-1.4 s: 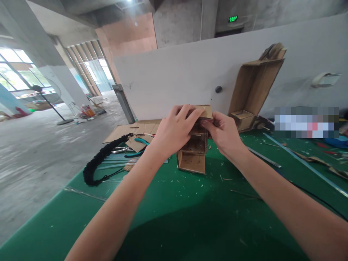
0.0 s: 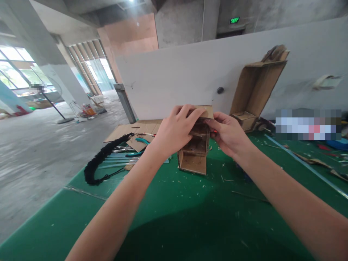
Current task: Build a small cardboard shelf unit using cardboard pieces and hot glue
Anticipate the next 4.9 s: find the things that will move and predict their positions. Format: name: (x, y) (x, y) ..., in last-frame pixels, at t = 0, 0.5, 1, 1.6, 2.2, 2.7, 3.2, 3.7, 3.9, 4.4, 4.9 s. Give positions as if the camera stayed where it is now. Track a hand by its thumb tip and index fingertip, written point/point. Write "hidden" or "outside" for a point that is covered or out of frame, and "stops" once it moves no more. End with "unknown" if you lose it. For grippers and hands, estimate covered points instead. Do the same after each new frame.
small cardboard shelf unit with sliding box: (194, 141) (194, 141) (194, 141) (196, 141) (198, 141) (199, 140) (200, 141) (199, 142) (201, 141) (200, 173) (194, 178)
left hand: (185, 130)/(203, 112) (185, 131)/(204, 112) (185, 130)/(203, 112) (187, 131)/(202, 112) (203, 121)/(209, 112) (203, 119)/(207, 110) (204, 118)/(207, 110) (205, 118)/(208, 109) (204, 118)/(207, 109) (197, 117)/(194, 125) (194, 128)/(187, 138)
right hand: (203, 119)/(206, 119) (202, 123)/(206, 121) (202, 123)/(204, 122) (205, 122)/(202, 120) (208, 121)/(203, 122) (210, 120)/(203, 117) (208, 119)/(202, 117) (207, 119)/(203, 117) (207, 118)/(203, 117) (201, 124)/(196, 124) (197, 137)/(195, 138)

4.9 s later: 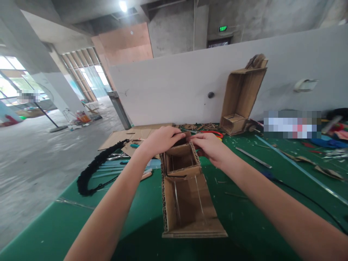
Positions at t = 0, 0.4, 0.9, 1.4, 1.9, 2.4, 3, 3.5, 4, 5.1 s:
small cardboard shelf unit with sliding box: (186, 183) (185, 183) (182, 151) (184, 150) stops
left hand: (185, 134)/(180, 143) (184, 133)/(181, 142) (181, 120)/(182, 115) (174, 134)/(184, 114) (178, 138)/(186, 112) (184, 148)/(184, 111) (178, 127)/(185, 112) (180, 130)/(185, 112) (167, 128)/(175, 110) (167, 128)/(180, 111)
right hand: (189, 142)/(186, 143) (191, 136)/(191, 146) (187, 143)/(187, 126) (191, 140)/(192, 125) (192, 145)/(192, 132) (192, 159)/(193, 143) (196, 169)/(195, 151) (195, 162)/(196, 151) (195, 151)/(186, 145) (197, 156)/(187, 151)

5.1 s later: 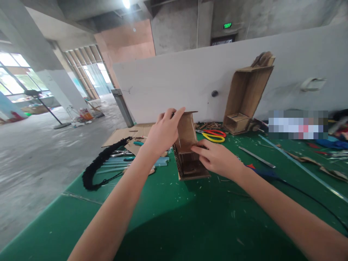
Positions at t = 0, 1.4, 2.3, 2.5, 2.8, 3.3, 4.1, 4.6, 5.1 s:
left hand: (172, 126)/(185, 109) (173, 126)/(185, 109) (187, 121)/(195, 111) (187, 123)/(197, 112) (188, 127)/(198, 113) (195, 139)/(192, 109) (192, 143)/(190, 108) (192, 150)/(192, 111) (179, 124)/(192, 115)
right hand: (201, 154)/(191, 149) (199, 154)/(191, 150) (202, 138)/(196, 135) (202, 131)/(197, 129) (204, 124)/(200, 121) (202, 149)/(198, 147) (203, 156)/(198, 155) (202, 144)/(199, 143) (217, 129)/(220, 131)

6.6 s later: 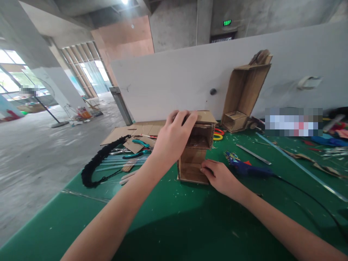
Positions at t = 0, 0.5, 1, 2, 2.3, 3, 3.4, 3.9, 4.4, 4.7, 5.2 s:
blue hot glue gun: (247, 169) (247, 169) (247, 169) (239, 165) (241, 161) (221, 175) (222, 176) (224, 175) (222, 166) (223, 165) (245, 164)
left hand: (184, 126)/(197, 113) (183, 129)/(197, 119) (183, 128)/(197, 119) (177, 127)/(189, 114) (178, 126)/(190, 113) (178, 127)/(190, 114) (178, 127)/(191, 115) (180, 126)/(191, 115) (180, 126)/(192, 115) (179, 126)/(192, 115) (178, 130)/(193, 114)
right hand: (203, 167)/(202, 173) (203, 168)/(204, 176) (203, 168)/(202, 174) (251, 169)/(240, 159) (234, 165)/(235, 162) (218, 179)/(222, 181) (218, 181)/(223, 182) (219, 180)/(224, 182) (216, 172)/(229, 177) (216, 171)/(228, 178) (239, 171)/(245, 165)

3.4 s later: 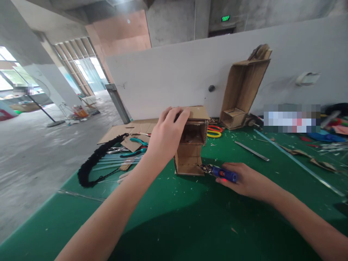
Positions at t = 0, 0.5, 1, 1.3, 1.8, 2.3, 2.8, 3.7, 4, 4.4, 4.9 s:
blue hot glue gun: (221, 173) (222, 172) (220, 163) (221, 162) (243, 161) (241, 159) (252, 166) stops
left hand: (176, 124)/(189, 111) (177, 123)/(189, 111) (177, 123)/(190, 112) (177, 123)/(190, 111) (175, 127)/(191, 111) (181, 131)/(194, 107) (181, 137)/(194, 107) (185, 147)/(194, 109) (190, 143)/(193, 107) (165, 115)/(179, 112) (170, 101)/(183, 109)
right hand: (217, 178)/(222, 179) (217, 177)/(222, 179) (214, 169)/(227, 174) (214, 168)/(226, 175) (237, 168)/(243, 162) (234, 160)/(240, 145) (199, 146)/(196, 138) (200, 156)/(199, 155) (201, 150)/(199, 149) (201, 147)/(199, 145) (202, 146)/(200, 144)

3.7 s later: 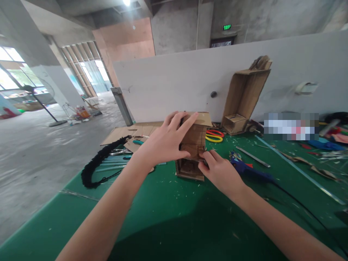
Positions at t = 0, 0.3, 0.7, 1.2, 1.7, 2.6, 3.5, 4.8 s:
small cardboard shelf unit with sliding box: (191, 147) (192, 147) (191, 146) (193, 146) (192, 144) (188, 137) (196, 145) (193, 148)
left hand: (189, 151)/(198, 115) (194, 148)/(198, 114) (171, 121)/(184, 118) (177, 108)/(188, 115) (177, 123)/(183, 112) (166, 139)/(157, 127) (185, 160)/(170, 151) (193, 135)/(180, 127)
right hand: (203, 161)/(201, 160) (204, 155)/(202, 154) (204, 152)/(202, 150) (205, 151)/(203, 149) (205, 150)/(202, 145) (211, 145)/(212, 129) (200, 148)/(192, 150) (205, 146)/(201, 139)

